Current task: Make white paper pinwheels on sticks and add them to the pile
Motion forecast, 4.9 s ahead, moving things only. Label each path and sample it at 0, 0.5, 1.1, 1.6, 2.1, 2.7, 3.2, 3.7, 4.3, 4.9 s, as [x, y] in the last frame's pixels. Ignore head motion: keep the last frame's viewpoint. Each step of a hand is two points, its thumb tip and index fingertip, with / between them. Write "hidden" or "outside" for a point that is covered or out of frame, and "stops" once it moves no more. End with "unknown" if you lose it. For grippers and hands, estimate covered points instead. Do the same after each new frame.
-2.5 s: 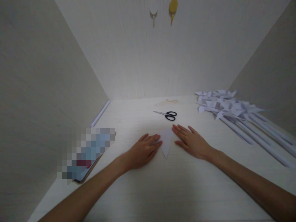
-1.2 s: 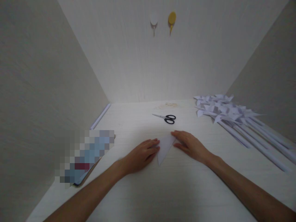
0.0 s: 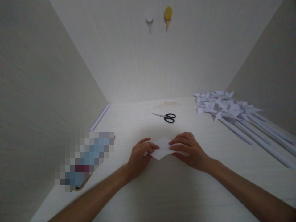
white paper square: [163, 148] [167, 146] [166, 153] [170, 159] [171, 160] [170, 161] [170, 161] [170, 161] [172, 161] [171, 163]
left hand: [153, 149]/[154, 155] [157, 160]/[165, 145] [157, 171]/[165, 147] [165, 189]/[172, 163] [161, 181]/[169, 158] [161, 180]/[170, 160] [161, 179]/[169, 161] unknown
right hand: [173, 153]/[171, 151] [180, 152]/[175, 154] [180, 159]/[175, 161] [175, 149]/[174, 149] [174, 148]/[172, 148] [175, 149]/[176, 147] [174, 150]/[175, 145] [174, 148]/[174, 145] [174, 148]/[174, 147] [190, 195]/[174, 167]

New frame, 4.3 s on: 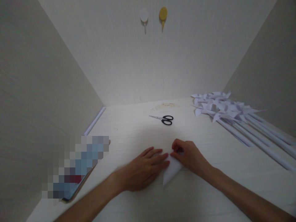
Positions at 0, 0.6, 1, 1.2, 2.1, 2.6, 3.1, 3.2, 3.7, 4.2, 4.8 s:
white paper square: [170, 167] [170, 169] [172, 166] [172, 164] [161, 153] [160, 141] [156, 134] [159, 139] [152, 132] [160, 134] [159, 140]
left hand: [158, 173]/[171, 164] [158, 174]/[171, 166] [159, 175]/[170, 165] [158, 174]/[170, 165] [161, 169]/[162, 150] [158, 146]/[160, 145] [145, 140]/[148, 134] [153, 145]/[156, 139] [144, 135]/[147, 136] [154, 139]/[154, 134] [153, 139]/[148, 130]
right hand: [173, 152]/[172, 151] [191, 204]/[173, 173] outside/[160, 195] outside/[164, 188] [167, 155]/[164, 149] [163, 144]/[161, 144] [170, 138]/[166, 139] [166, 143]/[162, 144] [175, 129]/[174, 130] [162, 143]/[165, 147] [164, 139]/[167, 138]

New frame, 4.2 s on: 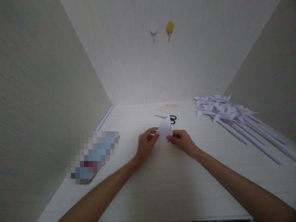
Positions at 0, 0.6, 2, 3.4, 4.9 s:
white paper square: [165, 130] [164, 135] [151, 127] [152, 125] [152, 124]
black-handled scissors: [167, 118] [167, 118] [180, 126] [171, 146] [169, 124]
left hand: [159, 134]/[159, 129] [159, 134]/[154, 126] [152, 128]/[148, 128] [154, 130]/[154, 130] [152, 129]/[155, 131]
right hand: [166, 137]/[168, 141] [168, 134]/[170, 134] [178, 132]/[178, 134] [171, 154]/[182, 155] [176, 125]/[174, 127]

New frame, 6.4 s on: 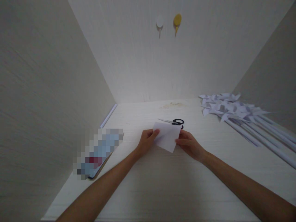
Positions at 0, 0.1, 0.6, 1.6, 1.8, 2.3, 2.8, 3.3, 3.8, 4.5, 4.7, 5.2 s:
white paper square: [167, 136] [167, 136] [167, 135] [163, 130] [157, 126] [152, 121] [157, 115] [157, 111] [158, 106] stops
black-handled scissors: [173, 122] [173, 122] [173, 122] [173, 122] [172, 123] [174, 125] [181, 120] [180, 127] [176, 134] [175, 136] stops
left hand: [160, 130]/[158, 140] [161, 131]/[160, 137] [163, 134]/[163, 135] [162, 131]/[160, 136] [157, 128]/[156, 135] [156, 127]/[155, 127] [160, 121]/[160, 122] [162, 119]/[161, 118] [163, 115]/[163, 113] [164, 116]/[163, 114] stops
right hand: [175, 141]/[170, 131] [175, 142]/[171, 132] [177, 129]/[175, 134] [177, 127]/[177, 132] [178, 122]/[178, 123] [180, 127]/[179, 127] [183, 126]/[183, 129] [182, 131]/[180, 139] [177, 140]/[180, 151] [176, 143]/[182, 153] stops

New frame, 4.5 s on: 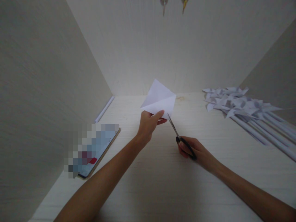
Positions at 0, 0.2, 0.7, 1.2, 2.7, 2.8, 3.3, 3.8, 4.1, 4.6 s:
white paper square: [159, 101] [159, 101] [159, 101] [160, 101] [161, 101] [161, 101] [165, 102] [166, 103] [166, 103] [168, 104]
left hand: [166, 111]/[164, 109] [166, 111]/[164, 109] [166, 112]/[164, 109] [165, 112]/[164, 109] [166, 112]/[164, 109] [166, 112]/[164, 109] [166, 113]/[166, 112] [167, 114]/[167, 113] [167, 114]/[167, 114] [169, 115]/[170, 114]

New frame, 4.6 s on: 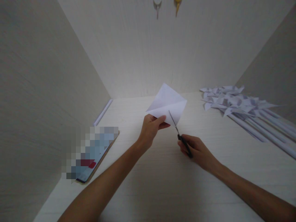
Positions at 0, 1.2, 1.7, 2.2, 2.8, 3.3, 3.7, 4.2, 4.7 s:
white paper square: [167, 105] [168, 105] [169, 105] [154, 99] [157, 98] [159, 100] stops
left hand: [168, 116]/[169, 115] [168, 116]/[168, 113] [163, 113]/[160, 107] [154, 107]/[151, 111] [160, 109]/[158, 107] [163, 111]/[162, 110] stops

